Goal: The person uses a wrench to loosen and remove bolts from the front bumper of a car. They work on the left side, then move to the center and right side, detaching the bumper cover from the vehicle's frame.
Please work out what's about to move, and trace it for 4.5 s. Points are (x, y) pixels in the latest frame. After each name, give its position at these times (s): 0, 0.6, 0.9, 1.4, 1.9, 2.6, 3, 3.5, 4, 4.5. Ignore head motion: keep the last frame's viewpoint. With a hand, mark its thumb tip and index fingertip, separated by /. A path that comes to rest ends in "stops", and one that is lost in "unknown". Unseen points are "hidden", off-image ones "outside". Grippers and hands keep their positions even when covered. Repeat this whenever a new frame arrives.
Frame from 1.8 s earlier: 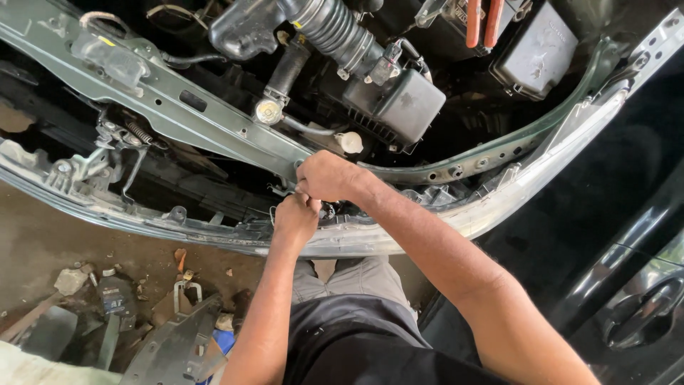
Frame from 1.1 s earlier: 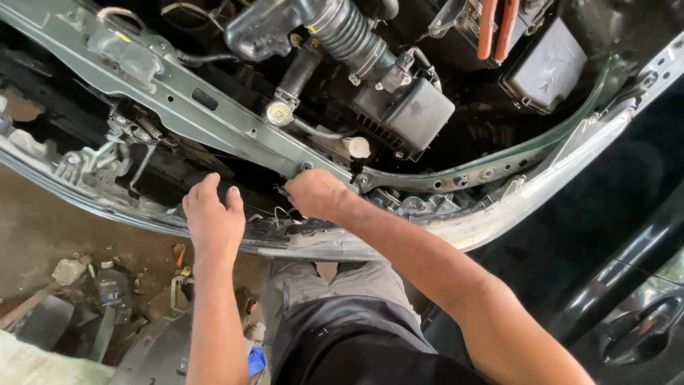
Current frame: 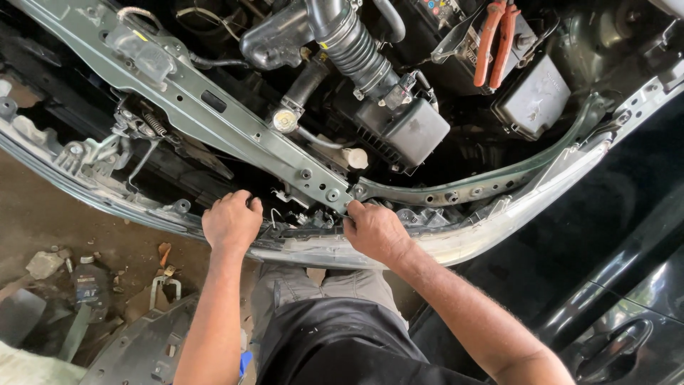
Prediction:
small silver wrench: (344, 217) (346, 225) (349, 205) (341, 219) (340, 218) (339, 217) (350, 207) (333, 205) (317, 203) (302, 201)
left hand: (255, 199)/(247, 198) (254, 200)/(246, 199) (254, 199)/(247, 197) (254, 199)/(246, 199) (254, 199)/(246, 199) (256, 199)/(247, 199) (256, 199)/(247, 198) (256, 199)/(248, 198) (256, 197)/(248, 196) (296, 204)/(289, 191)
right hand: (346, 220)/(357, 217) (351, 222)/(351, 218) (354, 209)/(346, 200) (354, 227)/(348, 220) (324, 222)/(326, 217) (352, 232)/(351, 226) (358, 210)/(362, 206) (330, 202)/(344, 202) (306, 199)/(312, 194) (326, 189)/(340, 184)

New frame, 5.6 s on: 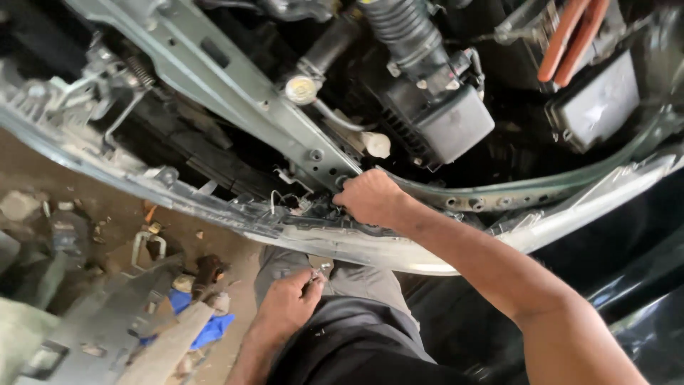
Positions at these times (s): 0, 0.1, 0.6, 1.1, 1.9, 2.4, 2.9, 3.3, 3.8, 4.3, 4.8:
small silver wrench: (314, 278) (307, 280) (300, 289) (283, 242) (358, 261) (381, 244) (390, 245) (390, 248) (383, 250) (381, 255) (350, 237)
left hand: (321, 282)/(320, 282) (315, 282)/(315, 280) (306, 290)/(309, 287) (292, 241)/(290, 235) (347, 276)/(340, 246) (320, 241)/(331, 195) (318, 243)/(325, 204) (313, 239)/(320, 208) (312, 240)/(320, 206) (297, 223)/(302, 195) (266, 209)/(265, 208)
right hand: (348, 209)/(342, 204) (344, 205)/(345, 203) (358, 201)/(356, 200) (361, 236)/(349, 217) (357, 262)/(355, 250) (370, 241)/(369, 237) (377, 238)/(380, 234) (371, 242)/(379, 235) (368, 245)/(375, 234) (364, 250)/(369, 237) (351, 242)/(344, 223)

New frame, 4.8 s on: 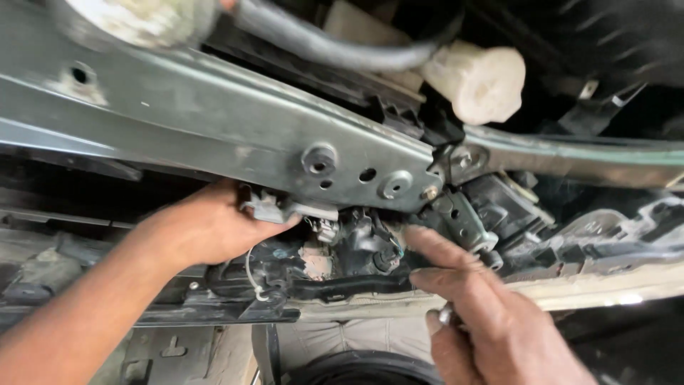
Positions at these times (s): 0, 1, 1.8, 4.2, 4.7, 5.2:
left hand: (279, 232)/(279, 219) (253, 207)/(253, 199) (311, 150)/(295, 147) (234, 269)/(234, 238) (217, 246)/(209, 236) (243, 281)/(227, 245)
right hand: (450, 319)/(428, 284) (444, 323)/(440, 311) (426, 344)/(423, 323) unknown

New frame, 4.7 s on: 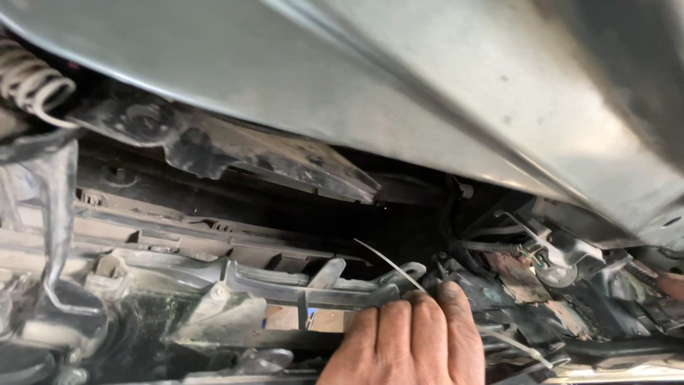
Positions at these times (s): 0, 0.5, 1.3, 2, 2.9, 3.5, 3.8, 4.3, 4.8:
left hand: (437, 298)/(433, 286) (473, 345)/(441, 295) (372, 264)/(363, 243) (327, 239)/(322, 222) (327, 232)/(322, 216) (341, 199)/(335, 183) (361, 179)/(355, 163) (433, 185)/(419, 164) (460, 225)/(432, 193)

